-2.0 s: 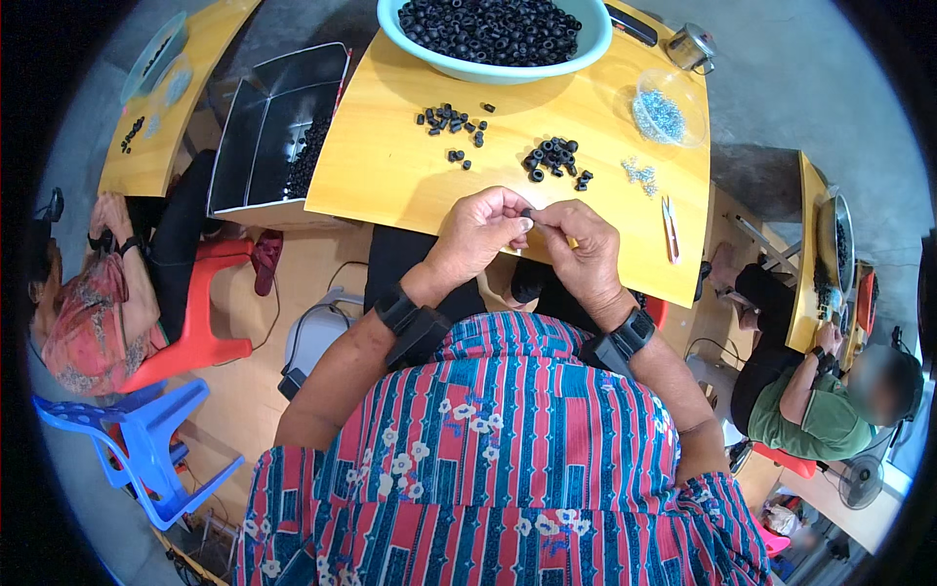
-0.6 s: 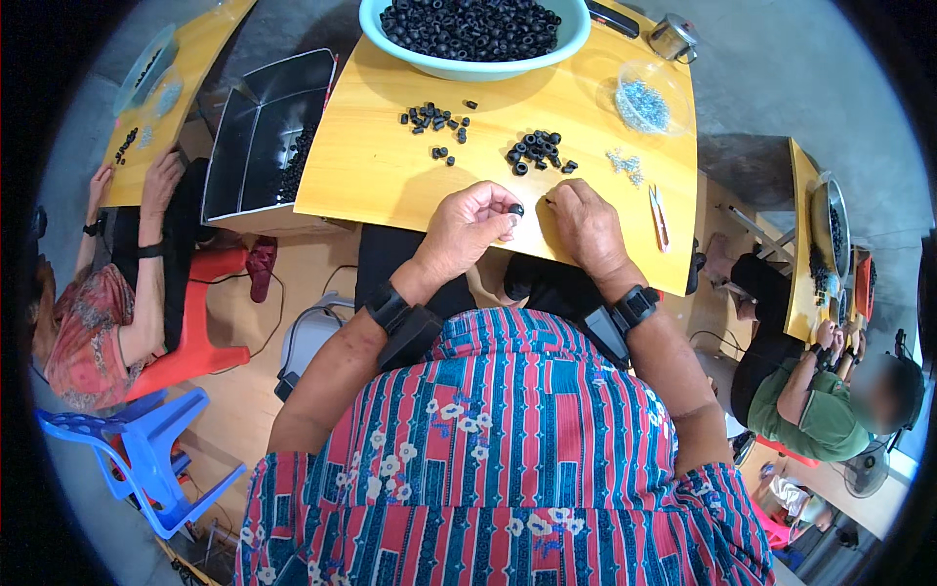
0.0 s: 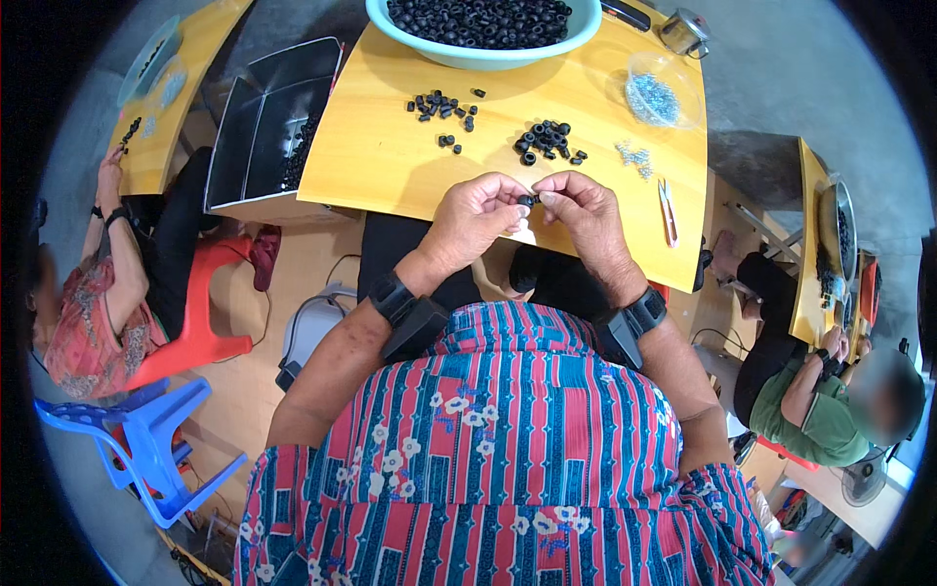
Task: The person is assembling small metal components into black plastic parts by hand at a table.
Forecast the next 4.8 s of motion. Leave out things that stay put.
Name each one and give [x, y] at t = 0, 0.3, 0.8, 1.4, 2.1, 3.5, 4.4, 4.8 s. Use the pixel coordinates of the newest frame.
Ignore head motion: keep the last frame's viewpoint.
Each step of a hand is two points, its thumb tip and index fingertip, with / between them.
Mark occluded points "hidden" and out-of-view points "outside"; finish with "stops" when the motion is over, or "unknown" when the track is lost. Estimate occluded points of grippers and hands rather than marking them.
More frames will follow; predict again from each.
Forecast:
right hand: [543, 196]/[537, 192] [541, 196]/[536, 193] [542, 200]/[539, 193] [538, 195]/[533, 186] [543, 194]/[538, 184] [543, 189]/[530, 189] [533, 211]/[524, 208] [533, 216]/[526, 193]

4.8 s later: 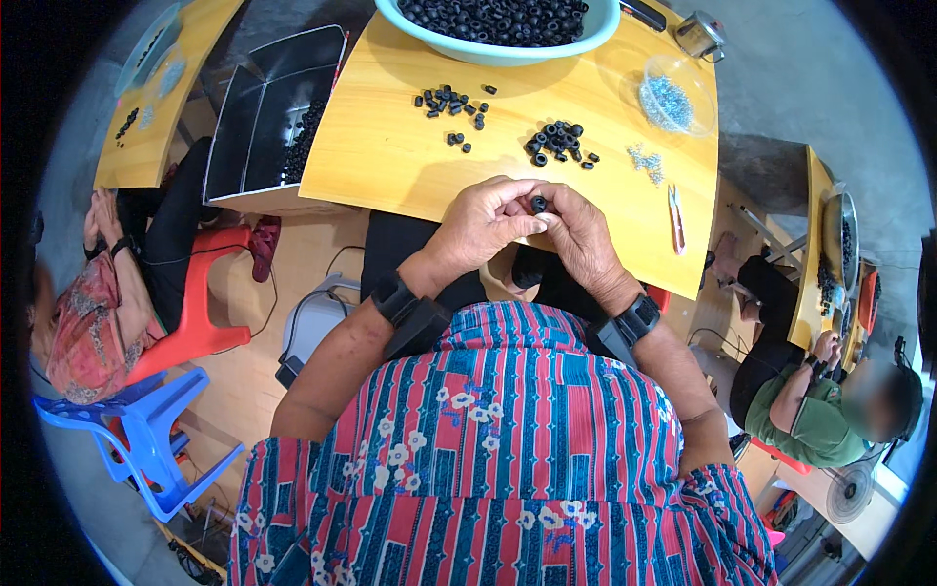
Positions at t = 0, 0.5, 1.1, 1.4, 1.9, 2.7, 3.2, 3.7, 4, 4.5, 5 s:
left hand: [542, 225]/[545, 190] [543, 226]/[547, 194] [536, 220]/[544, 188] [536, 209]/[544, 193] [532, 203]/[540, 192] stops
right hand: [542, 218]/[536, 194] [544, 218]/[535, 197] [542, 208]/[533, 200] [556, 190]/[549, 211] [555, 188]/[544, 210] [544, 195]/[536, 195] [546, 192]/[537, 190] stops

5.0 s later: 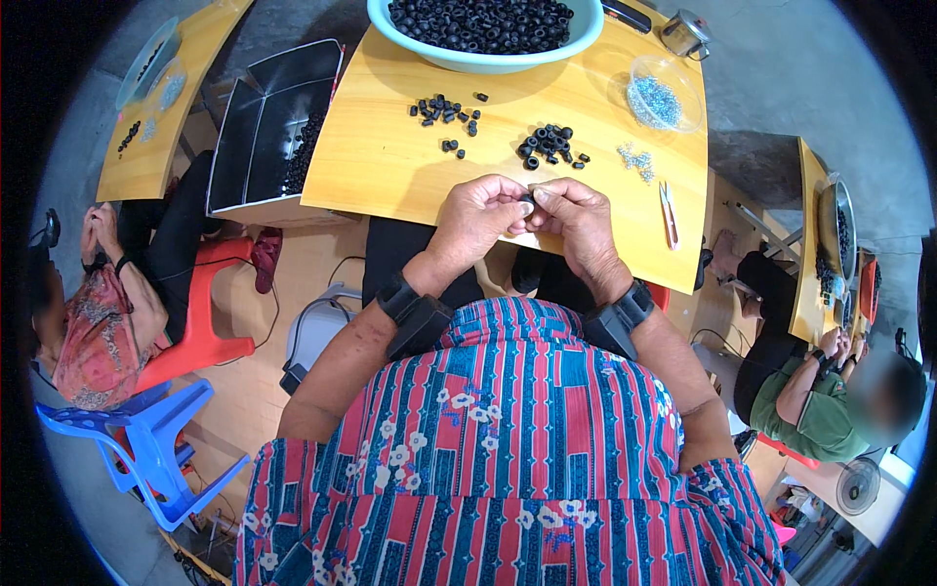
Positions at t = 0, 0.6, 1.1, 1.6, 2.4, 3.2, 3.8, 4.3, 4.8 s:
left hand: [524, 205]/[528, 200] [524, 208]/[529, 198] [525, 205]/[529, 197] [526, 206]/[530, 198] [530, 205]/[533, 192] [534, 228]/[539, 191] [536, 232]/[543, 201] [534, 234]/[540, 204] [528, 235]/[537, 206]
right hand: [542, 191]/[534, 196] [543, 191]/[536, 196] [545, 193]/[541, 193] [545, 197]/[540, 195] [547, 194]/[529, 204] [535, 218]/[529, 201] [540, 225]/[532, 202] [538, 228]/[532, 206] [533, 228]/[531, 216]

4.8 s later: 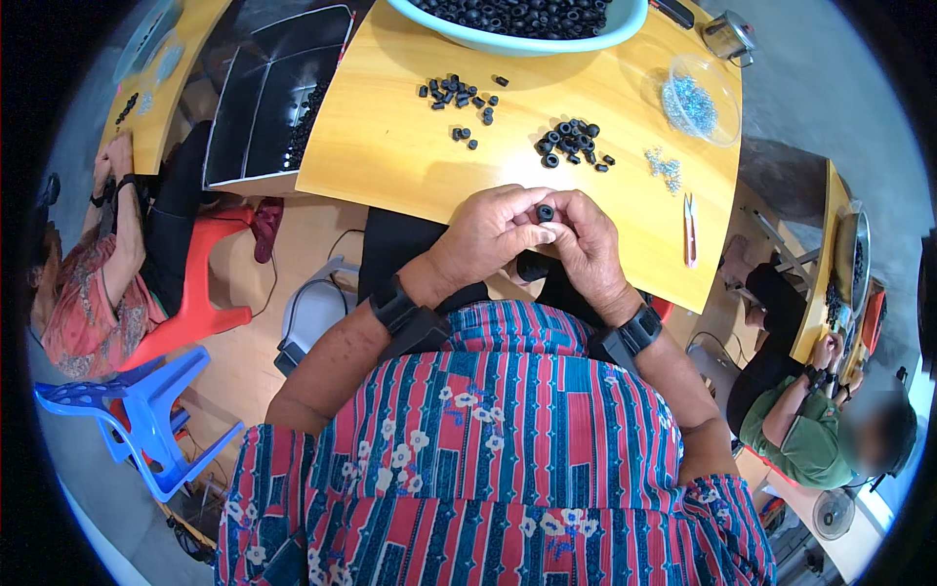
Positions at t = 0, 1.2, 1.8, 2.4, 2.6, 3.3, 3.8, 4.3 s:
black plastic cap: [545, 212] [550, 194] stops
left hand: [541, 231]/[553, 201] [540, 202]/[546, 189] stops
right hand: [547, 223]/[546, 211] [564, 182]/[548, 205] [561, 187]/[550, 190] [567, 189]/[556, 182] [567, 193]/[560, 182] [557, 192]/[551, 182] stops

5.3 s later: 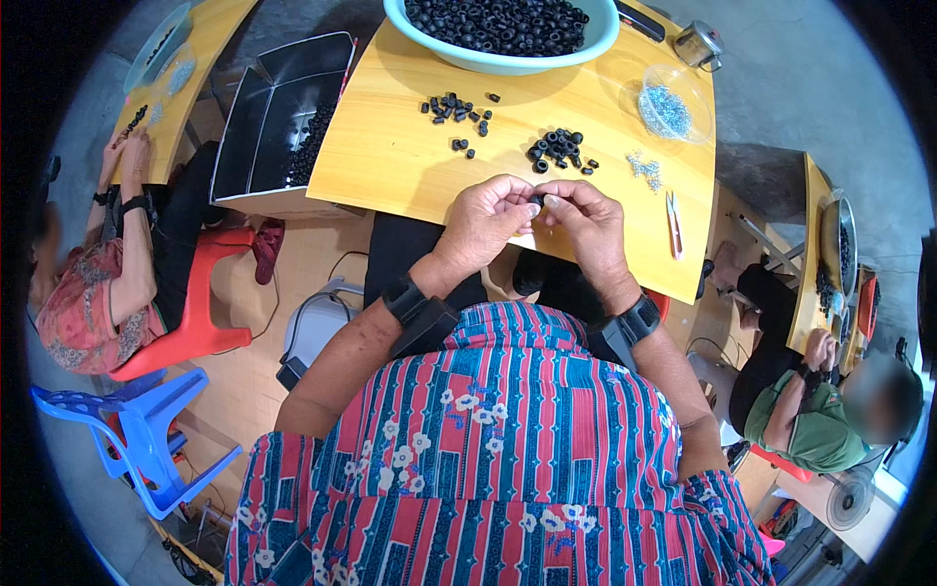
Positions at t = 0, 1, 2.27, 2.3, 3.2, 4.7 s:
right hand: [547, 201]/[541, 192] [556, 201]/[545, 190] [549, 203]/[536, 190] [548, 203]/[536, 190] [549, 197]/[533, 193] [552, 201]/[539, 212]

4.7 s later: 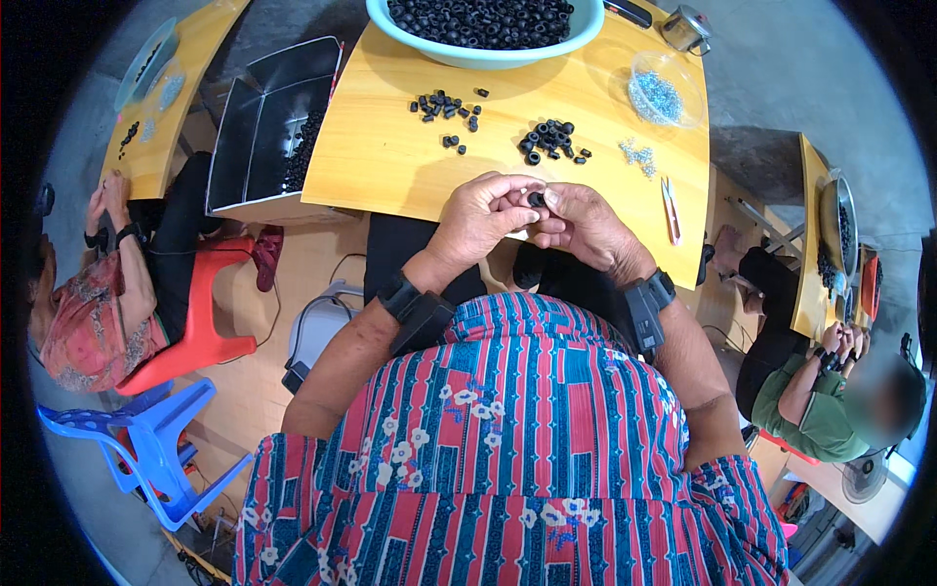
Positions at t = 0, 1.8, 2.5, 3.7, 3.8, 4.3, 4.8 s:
right hand: [547, 193]/[535, 205] [546, 187]/[536, 191] [546, 187]/[529, 203] [546, 190]/[532, 210] [547, 189]/[533, 209] [539, 193]/[530, 206] [537, 213]/[526, 206]

